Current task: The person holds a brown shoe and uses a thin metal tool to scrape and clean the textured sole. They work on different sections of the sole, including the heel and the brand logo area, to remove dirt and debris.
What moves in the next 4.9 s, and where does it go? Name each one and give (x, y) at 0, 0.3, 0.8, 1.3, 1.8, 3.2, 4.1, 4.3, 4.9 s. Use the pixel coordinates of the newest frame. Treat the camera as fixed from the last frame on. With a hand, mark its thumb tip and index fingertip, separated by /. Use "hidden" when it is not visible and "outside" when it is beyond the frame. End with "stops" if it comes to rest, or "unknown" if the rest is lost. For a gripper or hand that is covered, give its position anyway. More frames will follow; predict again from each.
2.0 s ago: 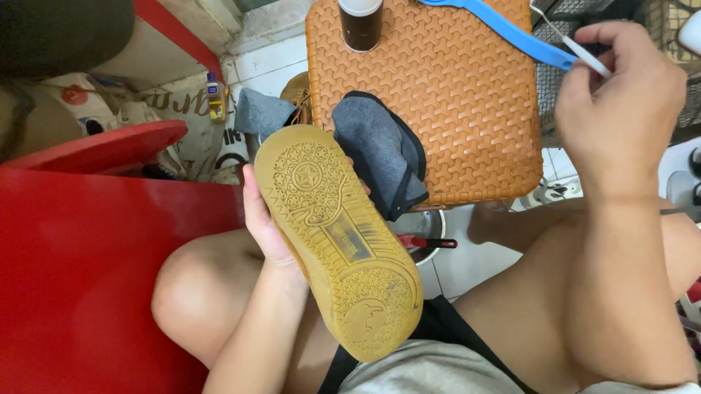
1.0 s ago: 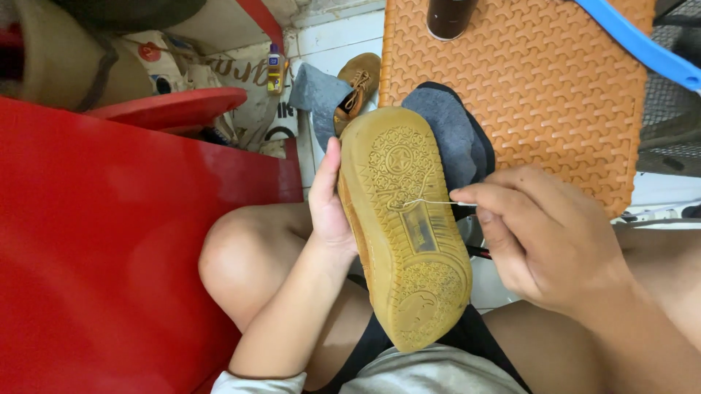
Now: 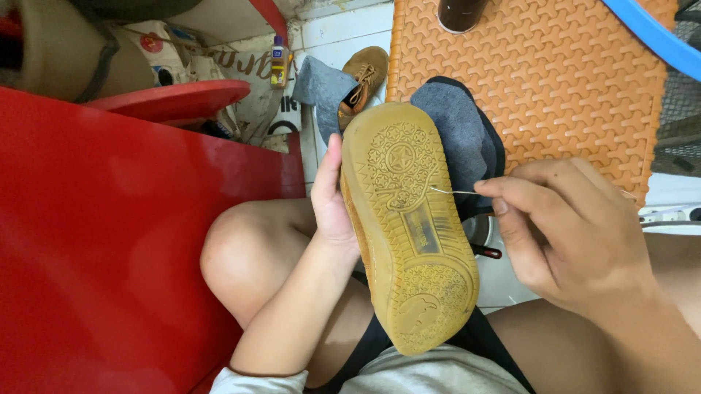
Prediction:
thin metal pick tool: (530, 197) (536, 193) (538, 196) (534, 195) (535, 194) (530, 194) (537, 187) (524, 196) (495, 210)
right hand: (504, 198)/(485, 186) (506, 196)/(489, 179) (512, 195)/(493, 186) (504, 195)/(487, 187) (507, 194)/(488, 184) (506, 191)/(485, 187) (513, 181)/(486, 180) (494, 196)/(479, 189) (475, 208)/(446, 206)

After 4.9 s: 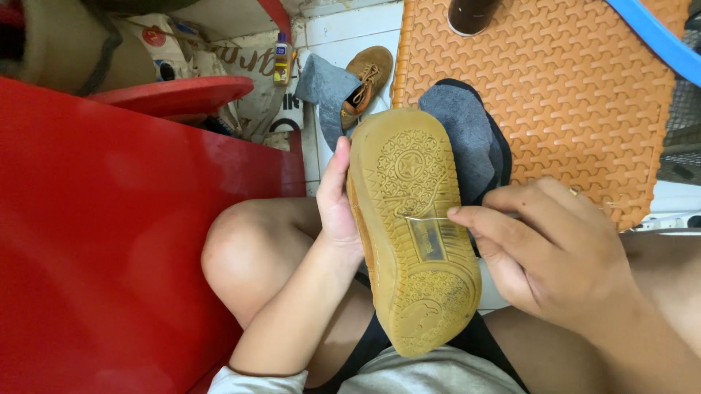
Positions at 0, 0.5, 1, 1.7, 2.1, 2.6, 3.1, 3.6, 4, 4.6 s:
thin metal pick tool: (506, 217) (510, 226) (517, 223) (518, 220) (513, 222) (515, 221) (523, 218) (518, 217) (524, 217) (515, 217)
right hand: (486, 214)/(456, 211) (487, 225)/(460, 218) (494, 225)/(465, 216) (489, 223)/(463, 214) (484, 225)/(462, 216) (484, 226)/(461, 216) (491, 225)/(469, 216) (483, 228)/(461, 221) (489, 226)/(469, 218) (480, 223)/(461, 216)

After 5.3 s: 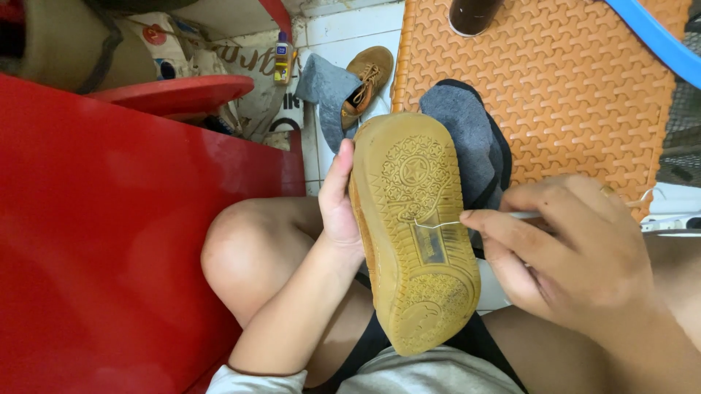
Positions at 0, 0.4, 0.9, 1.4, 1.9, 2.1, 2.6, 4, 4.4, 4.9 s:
thin metal pick tool: (526, 214) (517, 214) (513, 224) (503, 225) (499, 224) (501, 224) (504, 224) (514, 221) (518, 220) (523, 219)
left hand: (345, 143)/(401, 135) (345, 144)/(400, 137) (343, 144)/(397, 138) (342, 144)/(394, 138) (345, 142)/(407, 119) (345, 145)/(395, 139) (343, 144)/(397, 138) (348, 144)/(401, 137) (349, 144)/(400, 134) (353, 144)/(406, 122)
right hand: (495, 219)/(472, 218) (488, 218)/(462, 216) (478, 233)/(460, 221) (472, 240)/(452, 223) (470, 237)/(447, 224) (470, 230)/(448, 224) (473, 238)/(450, 226) (478, 226)/(458, 220) (479, 229)/(461, 222) (488, 230)/(466, 222)

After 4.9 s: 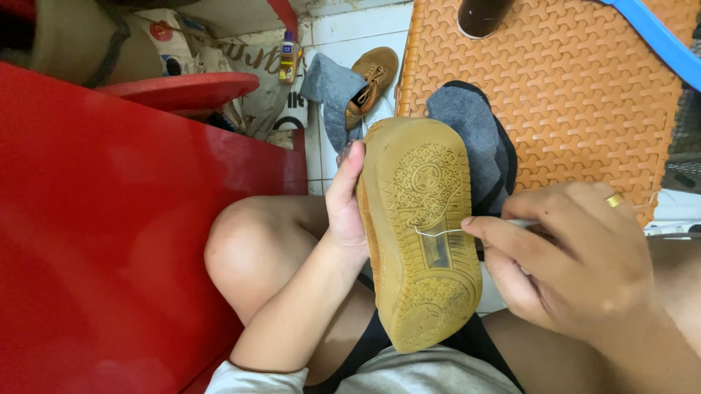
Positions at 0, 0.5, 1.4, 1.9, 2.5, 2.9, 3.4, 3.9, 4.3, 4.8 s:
thin metal pick tool: (529, 221) (528, 223) (530, 222) (519, 217) (508, 220) (520, 215) (531, 211) stops
left hand: (358, 143)/(412, 122) (357, 144)/(411, 127) (358, 144)/(409, 126) (357, 144)/(409, 137) (358, 145)/(413, 139) (362, 146)/(418, 143) (358, 143)/(415, 124) (359, 144)/(413, 133) (355, 148)/(414, 137) (353, 148)/(408, 136)
right hand: (494, 232)/(471, 223) (490, 228)/(471, 227) (490, 230)/(472, 224) (484, 221)/(462, 210) (475, 223)/(455, 212) (500, 218)/(460, 212) (497, 218)/(475, 204) (489, 211)/(468, 202) (493, 204)/(472, 205) (494, 198)/(472, 201)

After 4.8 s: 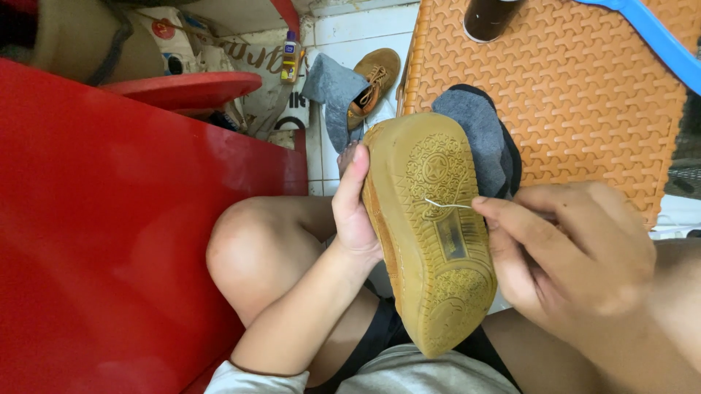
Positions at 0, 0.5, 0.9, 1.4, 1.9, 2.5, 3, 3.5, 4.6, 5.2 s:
brown shoe with tan rubber sole: (428, 233) (422, 230) (423, 233) (412, 225) (676, 105) (582, 160) (541, 153) (527, 141) stops
thin metal pick tool: (539, 214) (568, 184) (575, 188) (509, 241) outside outside (605, 140) (606, 173) (547, 194) (545, 191)
left hand: (360, 149)/(414, 138) (350, 140)/(413, 125) (350, 142)/(410, 130) (311, 171)/(388, 131) (493, 185)/(455, 98) (480, 219)/(449, 54) (468, 215)/(483, 110) (457, 209)/(452, 114) (456, 205)/(448, 118) (457, 204)/(445, 116)
right hand: (502, 202)/(480, 204) (543, 172)/(530, 156) (530, 186)/(535, 157) (420, 292)/(487, 201) (606, 185)/outside (607, 214)/outside (549, 200)/(556, 98) (576, 169)/(565, 145) (518, 199)/(498, 178) (523, 190)/(496, 178)

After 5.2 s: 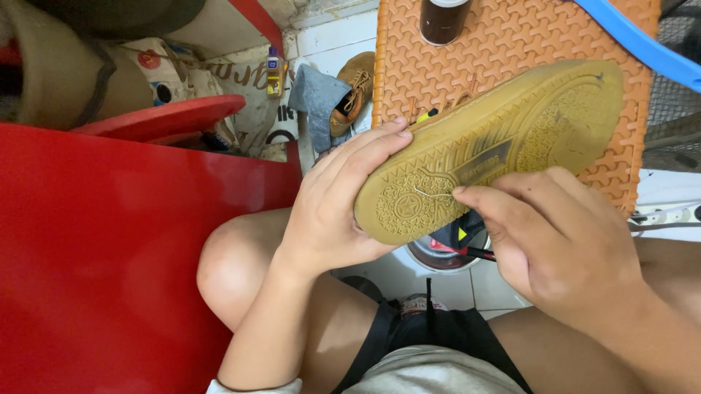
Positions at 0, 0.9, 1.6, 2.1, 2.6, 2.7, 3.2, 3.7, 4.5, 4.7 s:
thin metal pick tool: (513, 200) (506, 198) (506, 194) (512, 192) (499, 203) (497, 203) (495, 195) (503, 192) (486, 202) (485, 201)
right hand: (493, 200)/(463, 192) (483, 197)/(457, 187) (491, 195)/(458, 184) (498, 194)/(465, 181) (480, 204)/(449, 189) (479, 202)/(448, 187) (486, 197)/(445, 189) (488, 190)/(443, 184) (470, 204)/(435, 195) (464, 202)/(434, 197)

